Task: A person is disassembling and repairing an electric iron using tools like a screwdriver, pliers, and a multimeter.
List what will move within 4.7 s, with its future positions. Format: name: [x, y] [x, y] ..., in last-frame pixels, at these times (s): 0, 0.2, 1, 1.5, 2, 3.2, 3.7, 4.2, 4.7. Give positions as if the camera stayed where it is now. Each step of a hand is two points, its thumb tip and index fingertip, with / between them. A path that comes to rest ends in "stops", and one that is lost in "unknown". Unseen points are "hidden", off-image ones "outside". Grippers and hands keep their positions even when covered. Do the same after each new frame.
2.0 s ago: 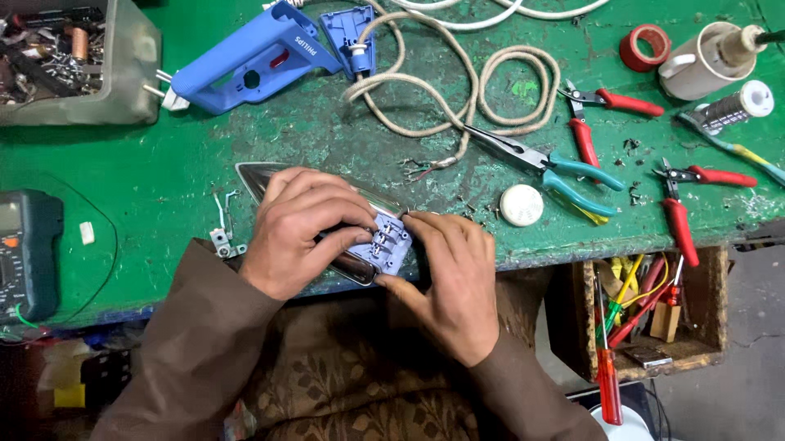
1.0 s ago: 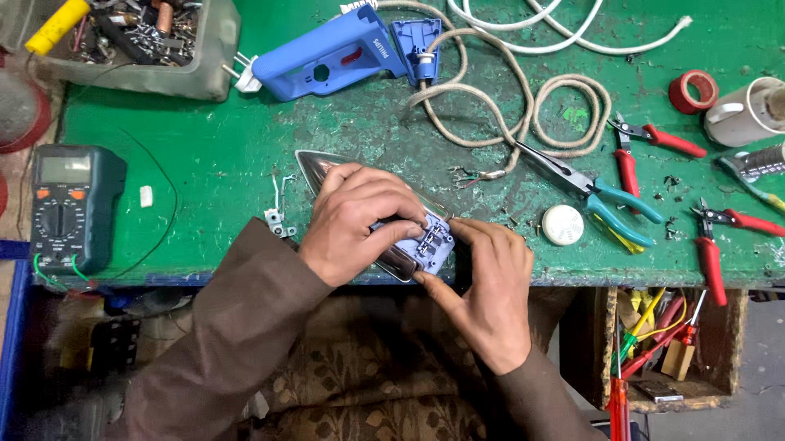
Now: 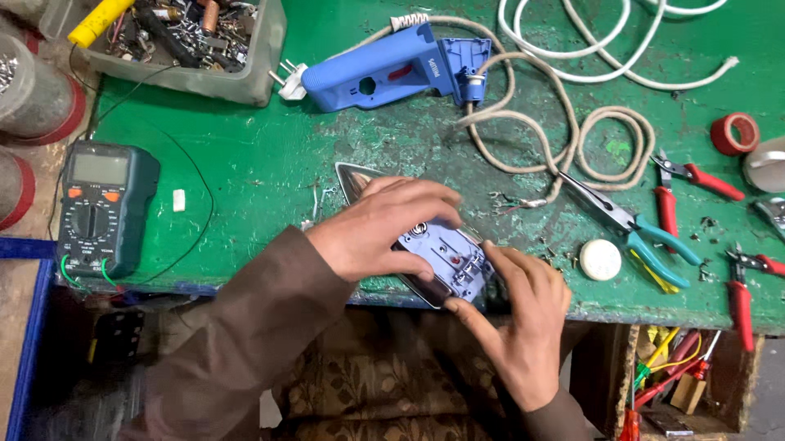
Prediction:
small metal screw: hidden hidden hidden [581, 264] hidden [396, 221] hidden hidden hidden
left hand: [433, 280]/[454, 226] [421, 264]/[440, 213] [423, 266]/[447, 214] [427, 271]/[451, 212] [428, 270]/[443, 210] [420, 269]/[424, 199] [428, 269]/[426, 196] [427, 264]/[423, 198] [417, 243]/[422, 195]
right hand: [450, 303]/[487, 248] [452, 303]/[488, 247] [580, 309]/[594, 280] [596, 280]/[592, 269] [545, 280]/[558, 264] [401, 226]/[405, 214] [400, 226]/[412, 219] [396, 224]/[410, 212] [402, 230]/[414, 216]

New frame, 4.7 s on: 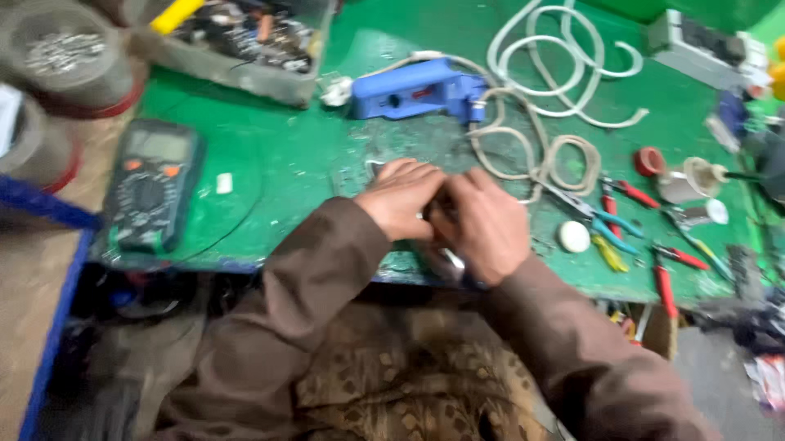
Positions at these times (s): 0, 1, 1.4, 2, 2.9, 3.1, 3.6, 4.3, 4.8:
iron base with chrome shell and lavender plate: [435, 233] [441, 224] [453, 233] [456, 233] [446, 225] [445, 226] [448, 223] stops
large red-handled screwdriver: [597, 385] [608, 384] [692, 379] [518, 345] [551, 157] [540, 159] [563, 154] [628, 157] [614, 156]
left hand: [435, 233]/[438, 193] [437, 246]/[456, 201] [454, 251]/[466, 209] [452, 251]/[465, 209] [445, 245]/[442, 195] [446, 245]/[440, 199] [446, 244]/[445, 198] [460, 212]/[473, 195] [462, 212]/[464, 213]
right hand: [435, 214]/[444, 204] [573, 413]/[594, 368] [692, 405]/[699, 381] [500, 366]/[500, 364] [478, 196]/[473, 191] [471, 197]/[467, 192] [484, 188]/[476, 191] [518, 184]/[511, 182] [510, 187]/[507, 182]

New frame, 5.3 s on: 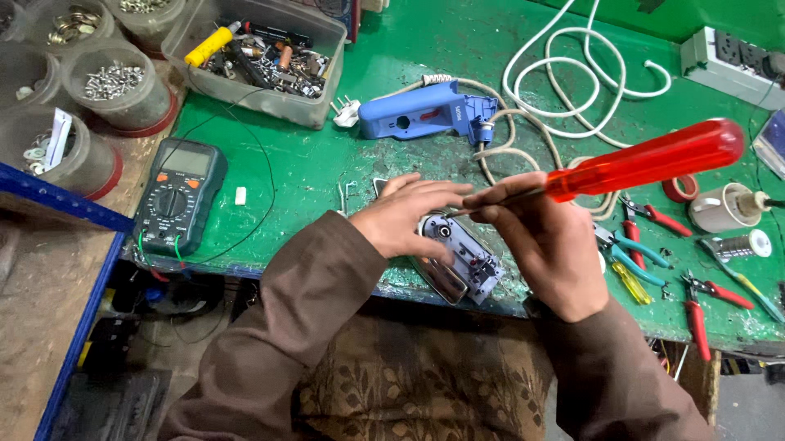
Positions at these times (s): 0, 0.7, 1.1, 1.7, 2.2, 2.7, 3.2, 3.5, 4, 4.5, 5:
large red-handled screwdriver: [591, 175] [547, 167] [514, 149] [525, 175] [512, 141] [530, 153] [527, 148] [518, 143] [533, 166] [517, 166] [519, 145]
left hand: [449, 264]/[470, 205] [443, 266]/[463, 206] [450, 265]/[460, 214] [448, 268]/[453, 211] [449, 273]/[460, 206] [438, 285]/[453, 210] [428, 291]/[455, 211] [427, 287]/[449, 212] [447, 256]/[460, 200] [446, 259]/[463, 206] [445, 262]/[454, 205]
right hand: [487, 208]/[480, 204] [462, 207]/[458, 207] [443, 204]/[455, 199] [437, 218]/[433, 202] [439, 202]/[454, 205] [449, 198]/[458, 194] [445, 201]/[434, 181] [447, 197]/[456, 188] [449, 205]/[449, 190] [451, 216]/[439, 211] [444, 198]/[454, 193]

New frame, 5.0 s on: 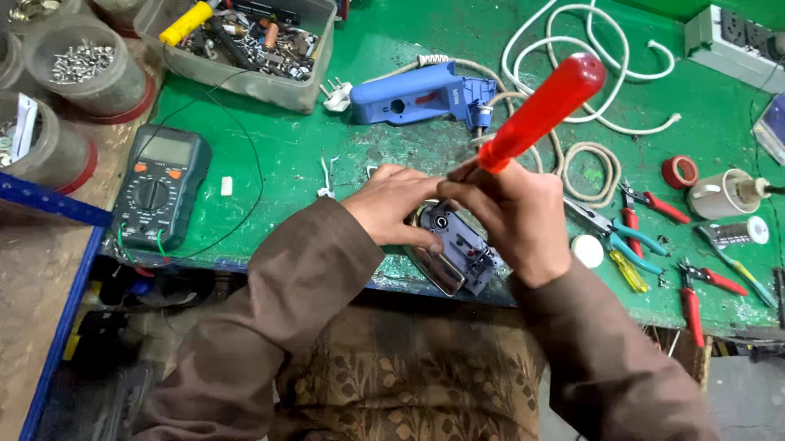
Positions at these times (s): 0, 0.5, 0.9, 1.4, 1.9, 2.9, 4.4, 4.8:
large red-handled screwdriver: [521, 131] [518, 142] [517, 135] [504, 143] outside outside [747, 309] [613, 230]
small metal screw: hidden hidden hidden hidden hidden [587, 274] [533, 291] [481, 239]
left hand: [441, 252]/[451, 194] [443, 251]/[449, 194] [439, 252]/[447, 185] [445, 253]/[449, 190] [458, 254]/[471, 205] [533, 285]/[569, 290] [455, 314]/[472, 210] [452, 305]/[477, 219]
right hand: [441, 188]/[452, 182] [434, 194]/[438, 187] [434, 190]/[445, 188] [442, 201]/[449, 197] [672, 326]/[683, 315] [669, 362]/[666, 345] [602, 299]/[594, 287] [521, 240]/[515, 232]

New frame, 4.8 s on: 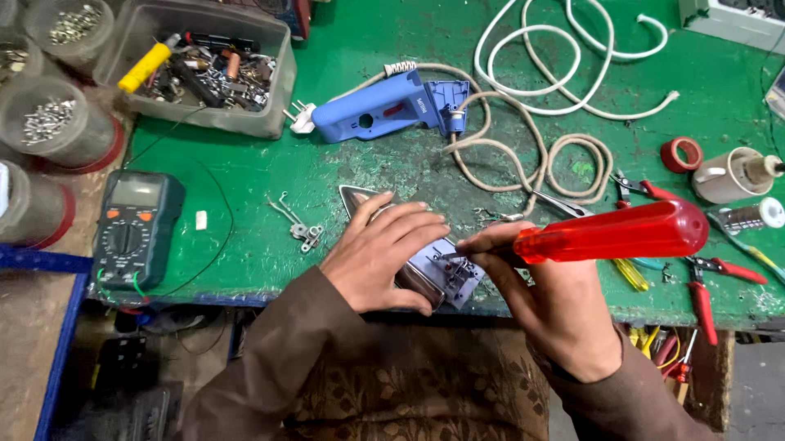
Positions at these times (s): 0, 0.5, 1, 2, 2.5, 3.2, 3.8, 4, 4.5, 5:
large red-handled screwdriver: [570, 240] [562, 252] [550, 259] [507, 200] [513, 197] [508, 193] [511, 228] [515, 193] [517, 209] [519, 205]
right hand: [478, 256]/[471, 248] [472, 263]/[462, 250] [471, 267]/[457, 251] [437, 255]/[457, 237] [436, 251]/[456, 240] [439, 254]/[459, 238] [446, 265]/[437, 256] [445, 249]/[457, 243] [436, 256]/[430, 234] [446, 249]/[449, 242]

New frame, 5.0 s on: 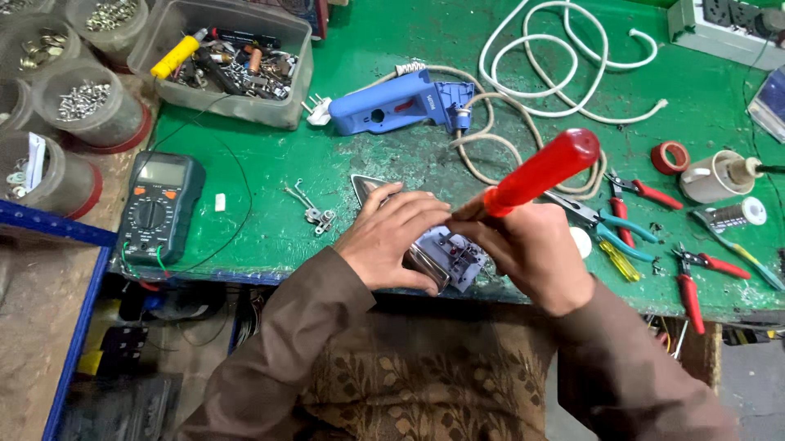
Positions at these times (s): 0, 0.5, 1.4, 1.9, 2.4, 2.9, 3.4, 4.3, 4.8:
large red-handled screwdriver: [522, 184] [514, 181] [505, 221] [523, 218] [533, 189] [535, 193] [530, 184] [520, 167] [480, 125]
left hand: [440, 301]/[450, 216] [441, 300]/[449, 215] [453, 246]/[452, 237] [440, 291]/[458, 221] [440, 290]/[457, 221] [435, 294]/[456, 220] [421, 295]/[456, 221] [425, 295]/[456, 213] [402, 261]/[415, 183]
right hand: [455, 225]/[457, 219] [453, 227]/[458, 215] [527, 230]/[498, 197] [522, 243]/[539, 204] [502, 220]/[567, 150] [520, 221]/[512, 163] [504, 228]/[514, 143] [505, 204]/[495, 132] [476, 152]/[474, 43]

